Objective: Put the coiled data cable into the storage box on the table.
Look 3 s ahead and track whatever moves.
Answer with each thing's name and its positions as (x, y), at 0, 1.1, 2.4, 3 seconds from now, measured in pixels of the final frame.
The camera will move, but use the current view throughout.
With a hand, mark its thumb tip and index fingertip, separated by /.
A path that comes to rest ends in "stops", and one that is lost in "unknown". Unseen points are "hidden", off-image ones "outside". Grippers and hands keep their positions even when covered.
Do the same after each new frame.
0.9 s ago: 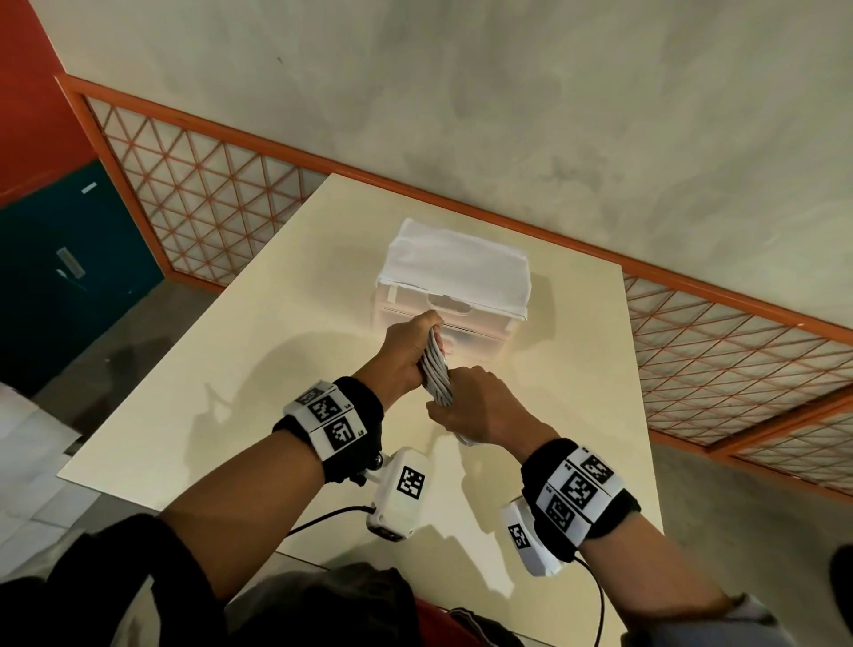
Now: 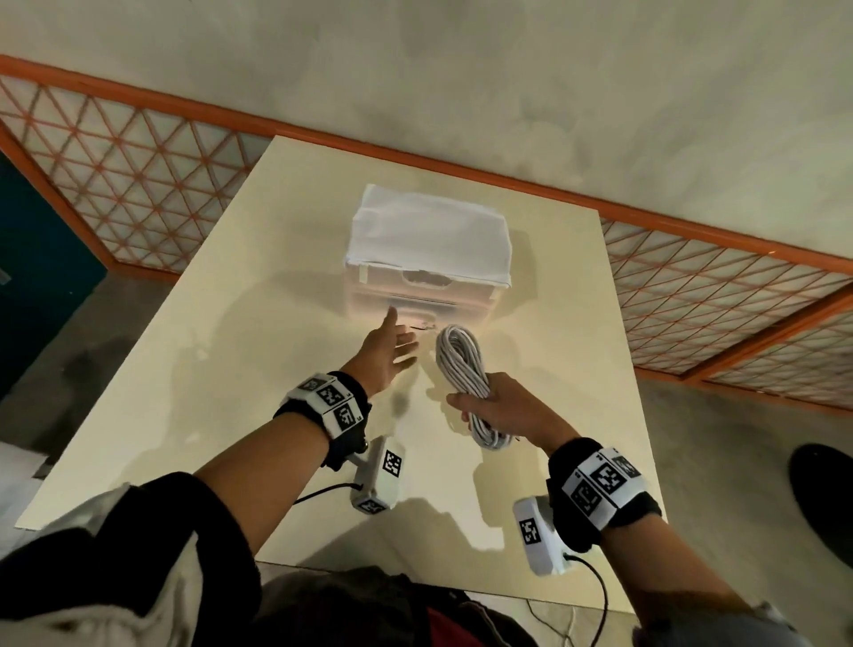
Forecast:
coiled white data cable: (469, 383) (414, 325) (429, 318) (446, 317)
clear plastic storage box drawer: (418, 319) (404, 338) (406, 330) (420, 320)
left hand: (397, 305)/(414, 329) (397, 348)/(410, 365) (404, 344)/(416, 360) (408, 327)/(421, 342)
right hand: (446, 397)/(462, 414) (431, 346)/(429, 328) (409, 328)/(461, 306) (458, 353)/(475, 328)

